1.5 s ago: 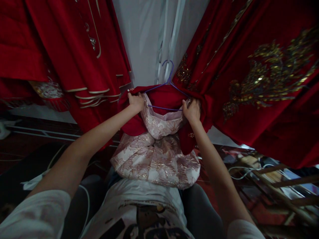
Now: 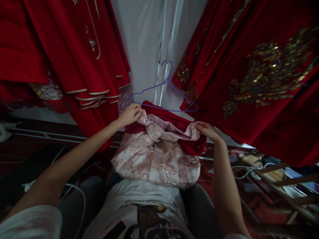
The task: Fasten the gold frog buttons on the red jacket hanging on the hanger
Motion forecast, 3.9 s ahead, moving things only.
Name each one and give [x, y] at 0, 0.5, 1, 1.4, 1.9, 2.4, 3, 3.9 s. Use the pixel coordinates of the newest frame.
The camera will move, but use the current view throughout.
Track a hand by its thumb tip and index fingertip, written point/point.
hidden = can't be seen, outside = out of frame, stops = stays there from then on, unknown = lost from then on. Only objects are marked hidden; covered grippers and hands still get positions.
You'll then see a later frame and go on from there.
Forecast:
left hand: [142, 112]/[143, 113] [160, 119]/[161, 121] [160, 121]/[160, 124] [160, 117]/[161, 120] [123, 103]/[125, 104] [135, 94]/[137, 96] [134, 100]/[135, 98] [137, 113]/[136, 115]
right hand: [194, 124]/[193, 125] [208, 117]/[206, 117] [210, 109]/[207, 110] [188, 95]/[187, 95] [188, 96]/[190, 97] stops

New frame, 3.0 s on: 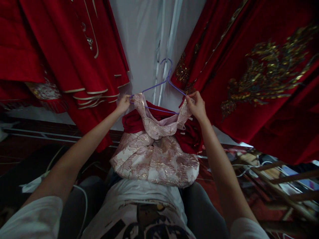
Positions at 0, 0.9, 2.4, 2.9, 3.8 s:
small red jacket with gold frog buttons: [160, 113] [160, 115] [154, 114] [157, 111] [160, 112]
pink brocade dress: [157, 149] [157, 149] [154, 156] stops
left hand: [133, 100]/[134, 98] [136, 113]/[135, 114] [154, 96]/[151, 101] [154, 95]/[153, 89] [156, 98]/[152, 91]
right hand: [187, 97]/[188, 97] [187, 97]/[188, 98] [173, 98]/[176, 99] [185, 95]/[189, 89] [207, 116]/[201, 111]

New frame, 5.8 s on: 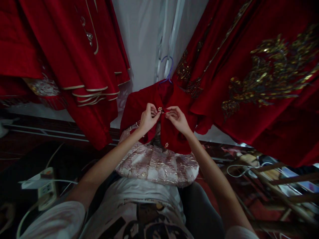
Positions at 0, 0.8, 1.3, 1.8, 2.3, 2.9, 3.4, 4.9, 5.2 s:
left hand: [160, 113]/[156, 109] [159, 111]/[156, 108] [160, 112]/[159, 110] [161, 114]/[162, 113] [162, 115]/[163, 114] [162, 115]/[165, 113] [161, 119]/[162, 115] [146, 125]/[143, 119] [145, 122]/[144, 118]
right hand: [166, 115]/[168, 110] [166, 114]/[168, 111] [165, 113]/[167, 111] [166, 112]/[166, 109] [166, 113]/[166, 109] [165, 115]/[166, 107] [168, 126]/[170, 112] [152, 124]/[152, 121] [148, 119]/[146, 117]

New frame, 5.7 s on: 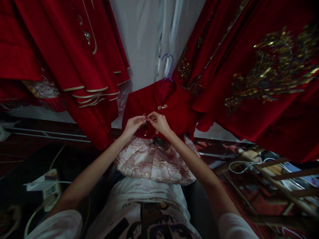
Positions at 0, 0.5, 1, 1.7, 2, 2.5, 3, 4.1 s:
left hand: [147, 120]/[146, 117] [146, 121]/[146, 118] [148, 120]/[146, 119] [148, 121]/[150, 111] [147, 137]/[149, 119] [147, 137]/[149, 120] [149, 138]/[149, 137] [151, 135]/[150, 135]
right hand: [149, 120]/[147, 118] [148, 119]/[147, 118] [149, 119]/[148, 118] [150, 118]/[149, 117] [154, 130]/[153, 123] [155, 136]/[157, 131] [152, 138]/[154, 134] [152, 133]/[152, 131]

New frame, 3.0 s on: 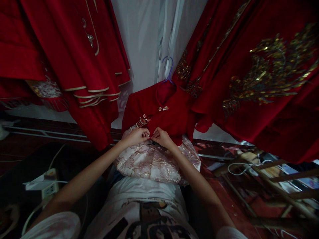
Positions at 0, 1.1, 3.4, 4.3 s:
right hand: [152, 138]/[153, 135] [151, 133]/[152, 132] [115, 139]/[116, 137] [100, 155]/[103, 143]

